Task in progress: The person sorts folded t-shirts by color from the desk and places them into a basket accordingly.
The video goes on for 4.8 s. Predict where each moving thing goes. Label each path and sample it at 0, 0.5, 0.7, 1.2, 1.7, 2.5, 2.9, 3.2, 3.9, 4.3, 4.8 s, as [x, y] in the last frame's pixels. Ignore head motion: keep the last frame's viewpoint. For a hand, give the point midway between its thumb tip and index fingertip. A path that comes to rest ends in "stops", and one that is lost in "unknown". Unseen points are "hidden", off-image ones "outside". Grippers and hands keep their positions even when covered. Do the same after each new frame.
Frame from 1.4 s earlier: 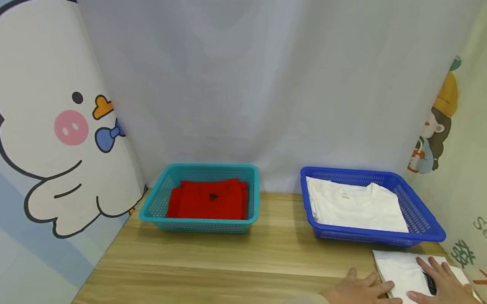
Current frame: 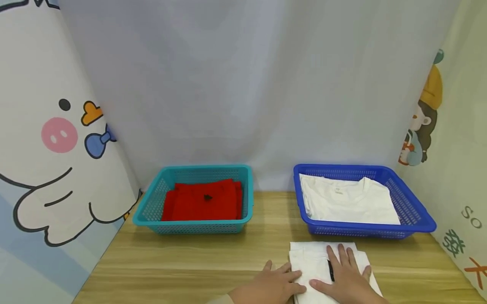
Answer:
folded white t-shirt with black label: [331, 275] [295, 275] [285, 274] [278, 274] [279, 274] [281, 277] [284, 273] [294, 265] [319, 217] [331, 200] [345, 193]
left hand: [297, 294] [264, 290] [255, 290] [251, 276] [252, 269] [258, 270] [259, 261] [264, 251] [288, 205] [301, 190] [315, 183]
right hand: [313, 256] [279, 253] [269, 253] [272, 249] [294, 263] [289, 266] [294, 263] [303, 253] [324, 205] [334, 190] [346, 181]

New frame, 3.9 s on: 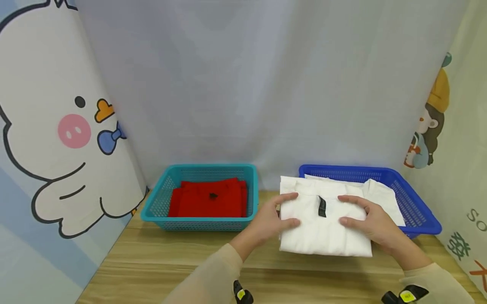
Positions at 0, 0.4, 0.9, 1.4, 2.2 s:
folded white t-shirt with black label: [324, 216] [336, 200] [350, 193] stops
left hand: [294, 204] [306, 189] [320, 184] stops
right hand: [329, 205] [339, 191] [352, 182] stops

